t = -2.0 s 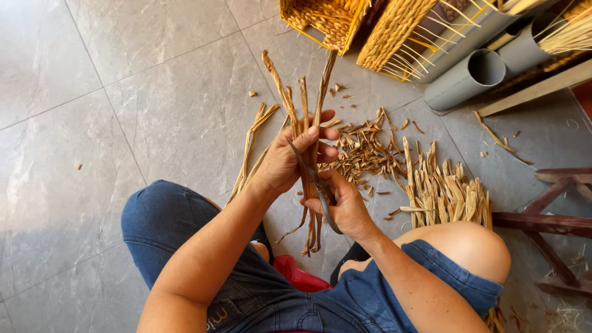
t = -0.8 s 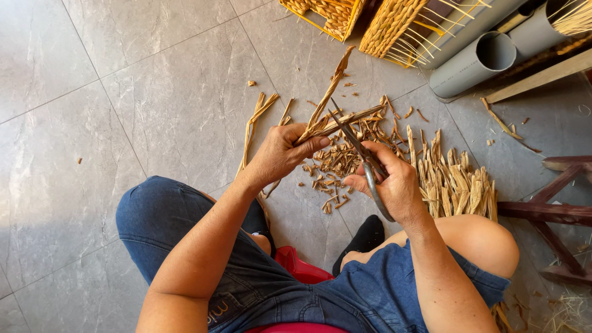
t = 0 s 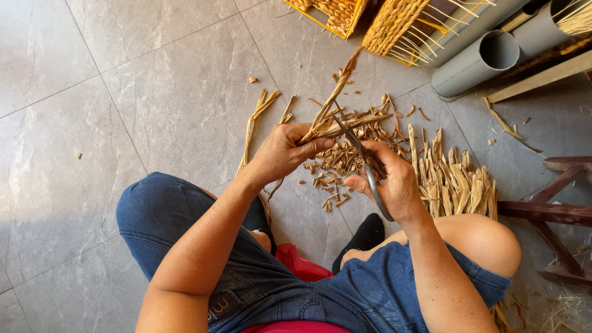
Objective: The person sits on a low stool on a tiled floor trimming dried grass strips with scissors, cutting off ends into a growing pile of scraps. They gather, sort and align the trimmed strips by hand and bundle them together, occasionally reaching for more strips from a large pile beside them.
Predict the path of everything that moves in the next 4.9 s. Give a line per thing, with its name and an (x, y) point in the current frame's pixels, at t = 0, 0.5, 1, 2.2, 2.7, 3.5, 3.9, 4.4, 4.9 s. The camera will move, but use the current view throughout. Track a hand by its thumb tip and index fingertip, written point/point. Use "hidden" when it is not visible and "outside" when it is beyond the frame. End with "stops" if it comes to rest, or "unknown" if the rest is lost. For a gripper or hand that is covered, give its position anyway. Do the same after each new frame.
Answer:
metal scissors: (364, 155) (369, 153) (360, 151) (395, 144) (393, 145) (398, 154) (393, 155) (408, 144) (390, 150)
small bunch of dried grass strips: (312, 132) (314, 129) (313, 129) (326, 144) (318, 137) (324, 153) stops
left hand: (332, 144)/(334, 140) (331, 142)/(330, 141) (329, 136)/(333, 113) (334, 160)/(345, 136) (327, 149)/(332, 125) (328, 167)/(334, 167) (328, 171)/(337, 167) (327, 166)/(335, 167) (335, 170)/(349, 156)
right hand: (343, 183)/(361, 149) (348, 175)/(362, 148) (345, 181)/(362, 143) (373, 162)/(384, 137) (374, 163)/(383, 140) (382, 176)/(384, 147) (380, 180)/(381, 162) (388, 168)/(390, 148) (368, 170)/(374, 146)

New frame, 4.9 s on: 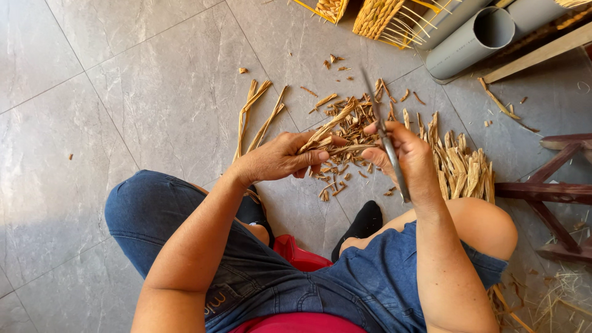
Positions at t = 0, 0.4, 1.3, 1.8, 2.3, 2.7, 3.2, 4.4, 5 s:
metal scissors: (385, 134) (399, 117) (400, 116) (374, 116) (327, 142) (474, 142) outside (477, 103) (494, 104)
small bunch of dried grass strips: (319, 142) (337, 151) (346, 142) (348, 133) (296, 117) (459, 116) outside hidden hidden
small bunch of dried grass strips: (250, 131) (250, 131) (250, 131) (250, 131) (250, 131) (250, 131) (250, 131) (275, 124) (401, 83)
left hand: (329, 156)/(343, 141) (338, 172)/(352, 167) (326, 137)/(324, 130) (348, 144)/(352, 122) (304, 107)/(311, 120) (295, 102)/(300, 79) (293, 99)/(286, 87) (283, 140)/(259, 127) (380, 93)/(383, 97)
right hand: (363, 155)/(369, 130) (361, 146)/(380, 113) (370, 135)/(388, 112) (353, 141)/(366, 115) (309, 167)/(324, 137) (436, 135)/(466, 123) outside (457, 123)/(477, 100) (463, 116)/(478, 103)

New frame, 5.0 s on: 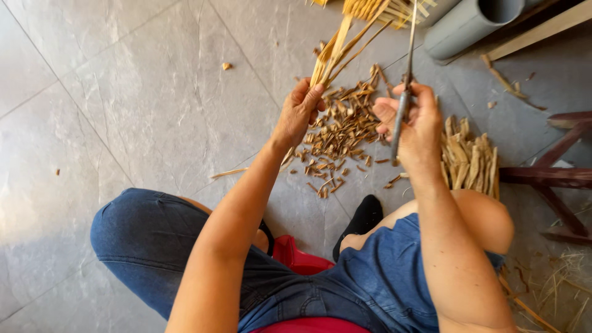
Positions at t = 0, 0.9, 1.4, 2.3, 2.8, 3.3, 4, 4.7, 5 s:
metal scissors: (406, 93) (352, 158) (371, 167) (358, 170) (360, 172) (357, 176) (407, 172) (385, 174) (391, 162)
small bunch of dried grass strips: (319, 81) (308, 193) (262, 161) (246, 191) (244, 178) (238, 187) (259, 187) (324, 212) (321, 217)
left hand: (318, 87)/(324, 89) (328, 163)/(343, 149) (293, 140)/(303, 121) (280, 155)/(298, 142) (277, 150)/(286, 154) (274, 151)/(286, 155) (276, 153)/(299, 164) (316, 180)/(344, 171) (313, 182)/(342, 186)
right hand: (378, 106)/(396, 91) (324, 186)/(331, 147) (342, 196)/(353, 147) (339, 201)/(351, 162) (335, 203)/(350, 165) (335, 206)/(350, 170) (362, 194)/(379, 166) (337, 184)/(371, 154) (344, 182)/(371, 151)

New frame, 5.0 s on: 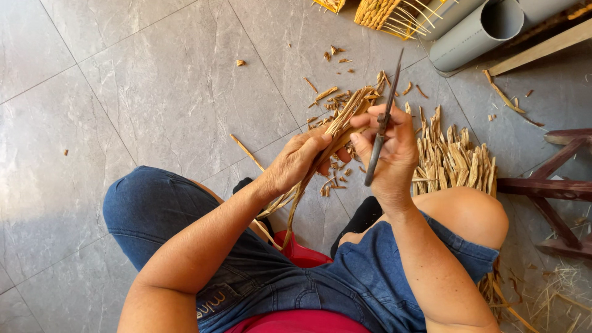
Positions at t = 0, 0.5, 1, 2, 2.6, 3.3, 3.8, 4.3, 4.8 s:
metal scissors: (384, 120) (404, 109) (410, 120) (393, 116) (393, 121) (386, 125) (380, 125) (373, 129) (383, 125)
small bunch of dried grass strips: (335, 134) (322, 136) (305, 127) (350, 130) (329, 127) (324, 123) (319, 123) (325, 131) (325, 131)
left hand: (326, 133)/(346, 142) (328, 132)/(340, 126) (323, 125)/(324, 127) (344, 158)/(341, 107) (334, 134)/(336, 126) (341, 140)/(344, 127) (338, 137)/(339, 127) (334, 135)/(327, 131) (336, 138)/(334, 131)
right hand: (348, 137)/(370, 110) (367, 129)/(389, 105) (380, 139)/(394, 109) (356, 130)/(373, 108) (354, 138)/(373, 112) (350, 139)/(366, 114) (349, 139)/(364, 115) (346, 139)/(358, 120) (345, 137)/(367, 113)

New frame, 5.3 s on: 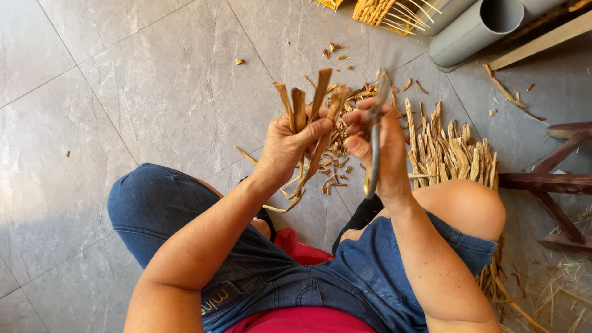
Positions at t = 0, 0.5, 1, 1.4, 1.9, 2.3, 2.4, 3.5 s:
metal scissors: (376, 125) (336, 136) (341, 128) (372, 121) (384, 118) (467, 141) (505, 155) outside
small bunch of dried grass strips: (307, 122) (299, 115) (301, 116) (315, 124) (307, 137) (301, 125) (301, 121) (357, 32)
left hand: (327, 125)/(329, 120) (318, 116)/(321, 112) (320, 116)/(323, 115) (333, 131)/(334, 124) (320, 143)/(323, 146) (320, 121)/(326, 123) (323, 112)/(327, 116) outside
right hand: (345, 141)/(360, 108) (317, 157)/(330, 125) (327, 147)/(332, 134) (340, 135)/(356, 116) (336, 132)/(356, 103) (353, 143)/(381, 106) (360, 143)/(393, 101) (457, 165)/(501, 140)

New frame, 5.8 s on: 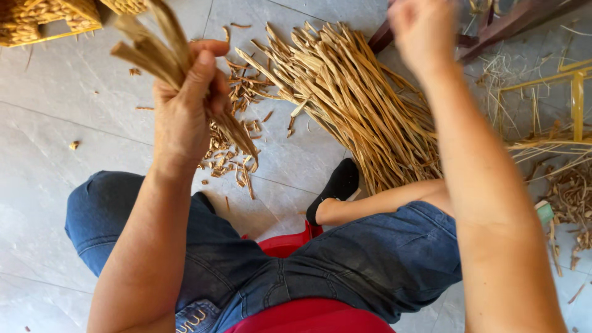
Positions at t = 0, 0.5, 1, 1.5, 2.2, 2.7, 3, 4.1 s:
small bunch of dried grass strips: (190, 83) (171, 87) (172, 93) (241, 115) (258, 106) (267, 124) (270, 120) (258, 136)
thick handful of dried grass strips: hidden (348, 96) (357, 91) (376, 78) (285, 76) (285, 97) (292, 91) (273, 124)
left hand: (205, 55)/(221, 52) (190, 60)/(204, 55) (190, 69)/(202, 65) (269, 111)/(273, 102) (296, 122)/(274, 90) (295, 157)/(297, 127) (297, 153)/(300, 121) (295, 141)/(284, 94)
right hand: (399, 13)/(403, 7) (324, 126)/(347, 78) (350, 103)/(363, 82) (369, 87)/(379, 68) (264, 153)/(272, 117) (251, 94)/(232, 44) (261, 60)/(231, 1) (239, 159)/(216, 55)

